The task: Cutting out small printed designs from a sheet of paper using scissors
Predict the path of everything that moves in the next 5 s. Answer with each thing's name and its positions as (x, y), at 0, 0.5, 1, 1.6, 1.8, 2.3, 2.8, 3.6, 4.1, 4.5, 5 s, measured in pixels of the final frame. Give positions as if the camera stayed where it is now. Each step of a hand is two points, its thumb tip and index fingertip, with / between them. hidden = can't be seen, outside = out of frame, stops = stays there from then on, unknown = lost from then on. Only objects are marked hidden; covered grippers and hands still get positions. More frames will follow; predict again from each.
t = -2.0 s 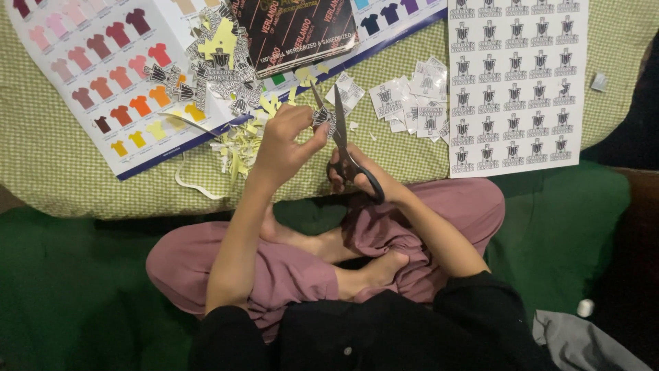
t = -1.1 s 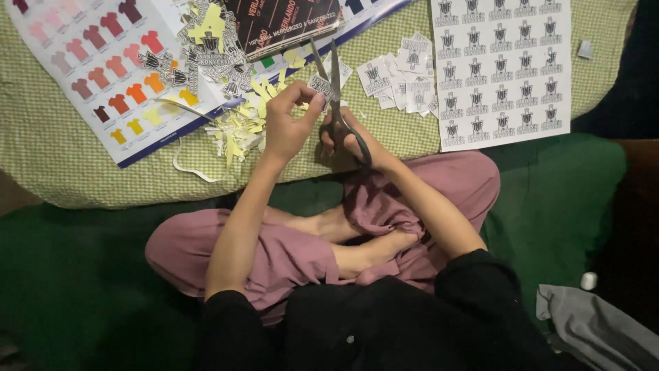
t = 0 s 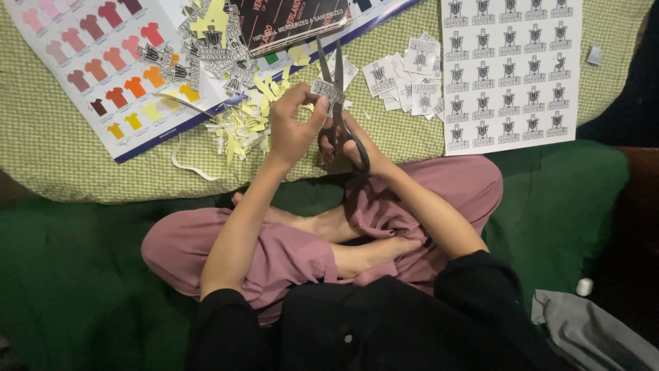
black-handled scissors: (338, 110) (361, 103) (383, 96) (337, 134) (335, 136) (336, 138) stops
small printed logo sticker: (326, 92) (330, 95) (337, 115) (318, 116) (318, 117) (318, 119) (320, 120) (317, 116) (318, 113) (325, 118) (327, 120)
left hand: (324, 97)/(322, 110) (327, 99)/(322, 105) (344, 112)/(349, 122) (324, 107)/(328, 123) (324, 108)/(327, 122) (327, 110)/(329, 123) (327, 114)/(331, 128) (324, 108)/(325, 119) (326, 106)/(325, 120) (328, 109)/(332, 124) (330, 114)/(332, 133)
right hand: (350, 151)/(321, 120) (350, 143)/(344, 103) (350, 122)/(366, 101) (333, 168)/(323, 127) (334, 173)/(323, 135) (334, 172)/(322, 132) (346, 173)/(330, 121) (354, 175)/(323, 150) (354, 173)/(323, 149) (352, 174)/(329, 122) (361, 172)/(338, 122)

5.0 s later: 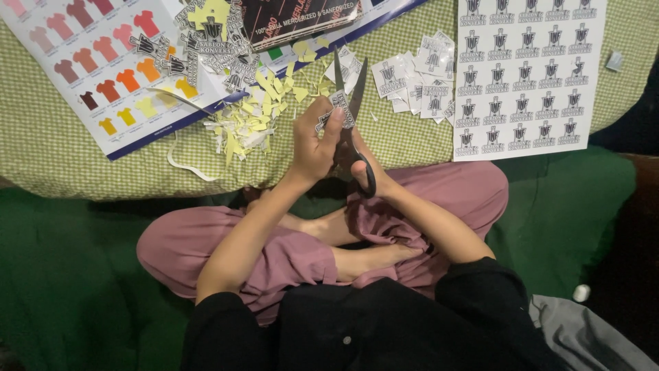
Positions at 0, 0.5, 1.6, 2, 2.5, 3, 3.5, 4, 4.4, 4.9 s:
right hand: (367, 169)/(345, 114) (360, 169)/(329, 140) (364, 172)/(329, 121) (364, 171)/(329, 116) (362, 170)/(336, 116) (368, 169)/(331, 137) (363, 163)/(343, 112) (365, 168)/(328, 136) (361, 170)/(327, 139) (367, 158)/(341, 118)

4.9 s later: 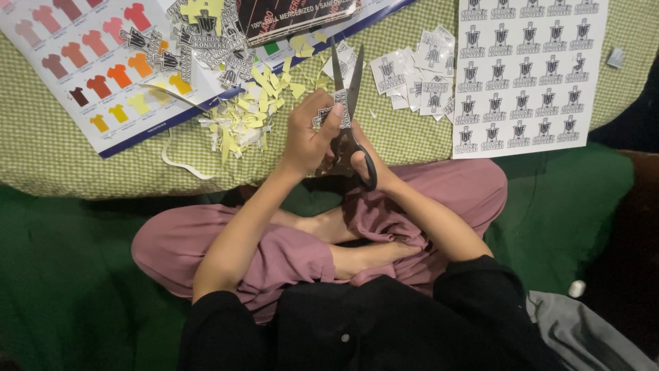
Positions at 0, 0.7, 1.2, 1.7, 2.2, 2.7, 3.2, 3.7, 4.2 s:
small printed logo sticker: (333, 112) (326, 109) (330, 103) (333, 106) (327, 111) (327, 111) (330, 111) (324, 105) (322, 89)
left hand: (338, 103)/(337, 116) (332, 99)/(329, 114) (335, 93)/(335, 109) (339, 96)/(335, 115) (335, 100)/(331, 120) (333, 96)/(329, 117) (339, 97)/(328, 119) (328, 95)/(332, 111) (319, 87)/(321, 103)
right hand: (365, 156)/(338, 115) (356, 164)/(326, 131) (359, 147)/(334, 98) (359, 152)/(334, 103) (359, 151)/(333, 101) (352, 158)/(328, 108) (356, 151)/(332, 103) (359, 158)/(318, 132) (362, 152)/(326, 132)

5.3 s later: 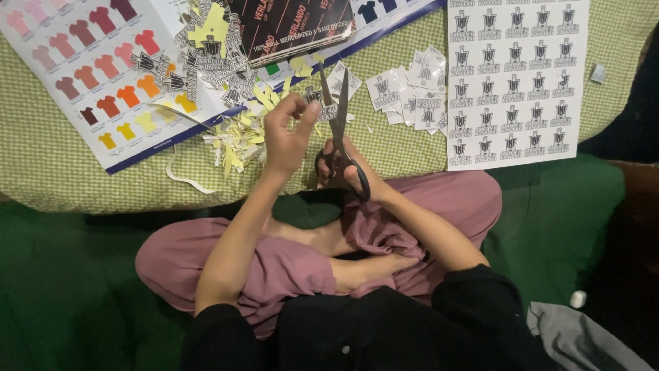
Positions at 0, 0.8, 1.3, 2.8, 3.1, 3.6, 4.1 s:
left hand: (312, 101)/(311, 117) (327, 111)/(335, 122) (329, 112)/(336, 130) (335, 113)/(339, 123) (335, 117)/(340, 129) (326, 107)/(335, 123) (328, 112)/(326, 124)
right hand: (355, 171)/(323, 153) (361, 171)/(323, 153) (362, 175)/(325, 153) (357, 169)/(328, 126) (358, 170)/(321, 135) (356, 173)/(321, 153) (356, 174)/(325, 156)

